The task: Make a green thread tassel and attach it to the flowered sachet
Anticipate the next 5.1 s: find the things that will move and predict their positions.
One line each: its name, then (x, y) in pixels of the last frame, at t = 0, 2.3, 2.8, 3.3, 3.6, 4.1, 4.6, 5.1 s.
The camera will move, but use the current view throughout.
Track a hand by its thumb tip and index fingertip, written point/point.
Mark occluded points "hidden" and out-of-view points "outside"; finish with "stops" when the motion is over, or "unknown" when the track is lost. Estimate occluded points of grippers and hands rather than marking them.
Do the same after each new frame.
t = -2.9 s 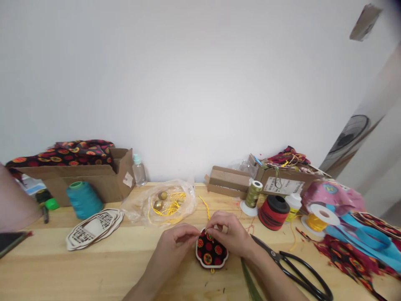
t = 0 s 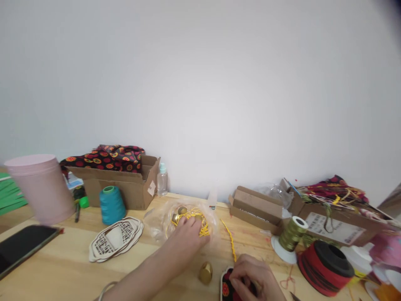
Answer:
clear plastic bag of yellow cord and bells: (187, 222) (194, 227) (192, 223) (191, 223) (191, 223) (195, 223) (190, 221) (190, 221)
right hand: (232, 275)/(232, 287) (215, 223)/(212, 225) (213, 222)/(209, 226) (208, 222)/(207, 223) (207, 224)/(205, 227) (216, 213)/(214, 219) (242, 269)/(241, 274) (263, 246)/(255, 258)

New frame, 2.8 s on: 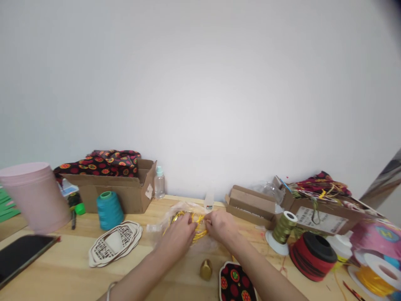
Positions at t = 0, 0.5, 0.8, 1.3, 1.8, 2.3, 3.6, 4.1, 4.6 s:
left hand: (194, 228)/(195, 235) (193, 229)/(194, 232) (193, 229)/(194, 234) (198, 225)/(200, 221) (239, 265)/(244, 267) (231, 262)/(229, 258) (229, 269)/(230, 265) (232, 270)/(230, 257) (227, 264)/(231, 259)
right hand: (211, 222)/(207, 226) (206, 223)/(205, 224) (205, 224)/(203, 227) (213, 213)/(211, 219) (238, 264)/(237, 268) (257, 242)/(250, 253) (386, 254)/(349, 246) (311, 240)/(308, 226) (324, 257)/(342, 243)

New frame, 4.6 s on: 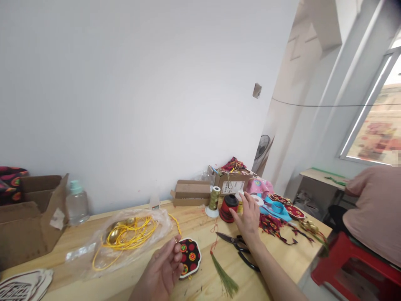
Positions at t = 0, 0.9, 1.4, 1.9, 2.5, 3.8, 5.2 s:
black spool of red cord: (229, 208) (234, 202) (233, 201) (230, 203) (228, 208) (235, 207) (235, 207)
right hand: (233, 207)/(239, 195) (211, 208)/(209, 211) (220, 207)/(212, 208) (223, 201)/(224, 190) (228, 202)/(226, 191) (211, 199)/(217, 182) (210, 203)/(214, 190)

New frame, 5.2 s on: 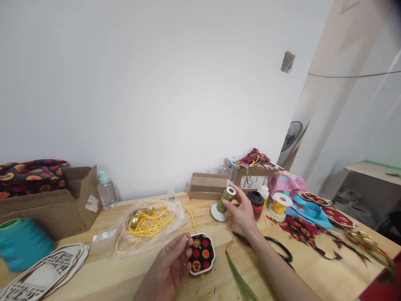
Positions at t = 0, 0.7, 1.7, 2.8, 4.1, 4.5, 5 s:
clear plastic bag of yellow cord and bells: (148, 222) (148, 222) (148, 222) (148, 222) (154, 221) (134, 229) (137, 232)
large black scissors: (263, 244) (263, 244) (263, 244) (270, 245) (274, 238) stops
left hand: (190, 239)/(188, 237) (189, 240)/(187, 236) (187, 235)/(187, 233) (188, 238)/(189, 240) (146, 225)/(150, 231) (126, 251)/(132, 249) (124, 264)/(132, 261)
right hand: (224, 200)/(229, 184) (219, 210)/(219, 197) (221, 212)/(221, 192) (282, 261)/(273, 246) (212, 244)/(204, 237) (159, 231)/(146, 233) (164, 218)/(154, 221)

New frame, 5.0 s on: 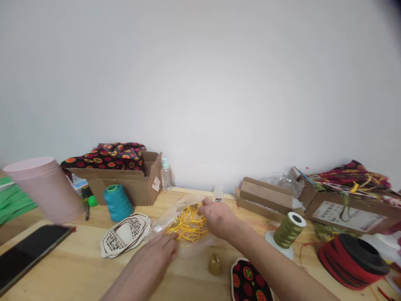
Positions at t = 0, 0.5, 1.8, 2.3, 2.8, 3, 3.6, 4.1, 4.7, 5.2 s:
clear plastic bag of yellow cord and bells: (187, 224) (189, 225) (203, 228) (202, 231) (213, 230) (216, 228) (206, 229) (200, 228) (203, 226) (203, 224)
left hand: (174, 250)/(181, 250) (175, 242)/(178, 248) (193, 241)/(198, 245) (191, 247)/(194, 253) (206, 222)/(206, 229) (208, 223)/(207, 225) (215, 245)/(217, 255) (213, 249)/(217, 258) (213, 251)/(217, 262) (213, 253)/(217, 263)

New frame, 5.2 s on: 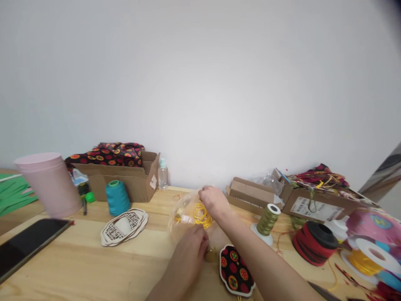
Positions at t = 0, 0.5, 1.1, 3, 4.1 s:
clear plastic bag of yellow cord and bells: (197, 217) (196, 218) (188, 221) (201, 222) (201, 222)
green tassel with red loop: (274, 297) (274, 297) (274, 297) (274, 297) outside
left hand: (205, 239)/(208, 247) (200, 230)/(203, 237) (175, 206)/(176, 207) (204, 220)/(205, 224) (232, 248)/(227, 241)
right hand: (200, 203)/(201, 198) (204, 213)/(205, 209) (201, 220)/(192, 213) unknown

